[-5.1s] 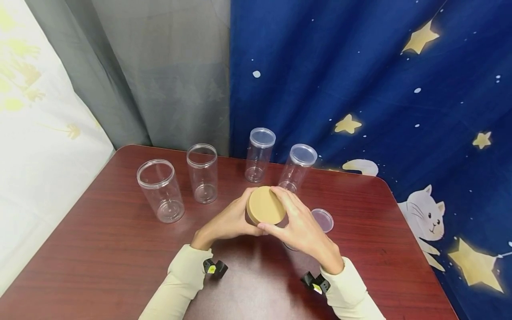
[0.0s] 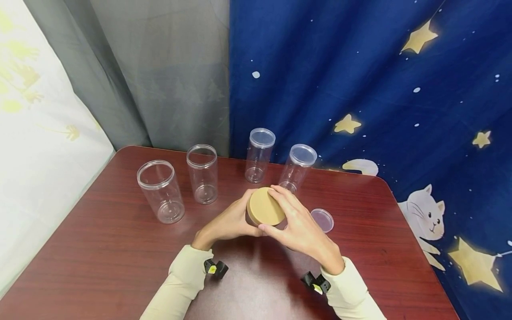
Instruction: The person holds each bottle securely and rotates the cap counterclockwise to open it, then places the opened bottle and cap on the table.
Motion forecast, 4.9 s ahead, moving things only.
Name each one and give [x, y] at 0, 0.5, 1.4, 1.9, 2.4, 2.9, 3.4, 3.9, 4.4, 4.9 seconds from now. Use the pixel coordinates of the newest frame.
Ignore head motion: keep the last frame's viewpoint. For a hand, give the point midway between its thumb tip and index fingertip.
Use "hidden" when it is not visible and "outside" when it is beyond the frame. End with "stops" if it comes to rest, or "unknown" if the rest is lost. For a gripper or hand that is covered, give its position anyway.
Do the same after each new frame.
clear plastic jar: [261, 219] [260, 219] [260, 216] [261, 218] [261, 219] [261, 219] [259, 214] [257, 210] [251, 207] [233, 205]
tan wood-look lid: [266, 206] [267, 206] [266, 204] [267, 206] [267, 207] [268, 206] [272, 204] [277, 204] [284, 204] [292, 205]
left hand: [261, 213] [261, 214] [260, 210] [261, 212] [261, 213] [261, 213] [260, 212] [257, 209] [247, 207] [230, 206]
right hand: [259, 209] [260, 210] [261, 203] [258, 206] [258, 206] [260, 206] [264, 202] [269, 200] [274, 199] [282, 202]

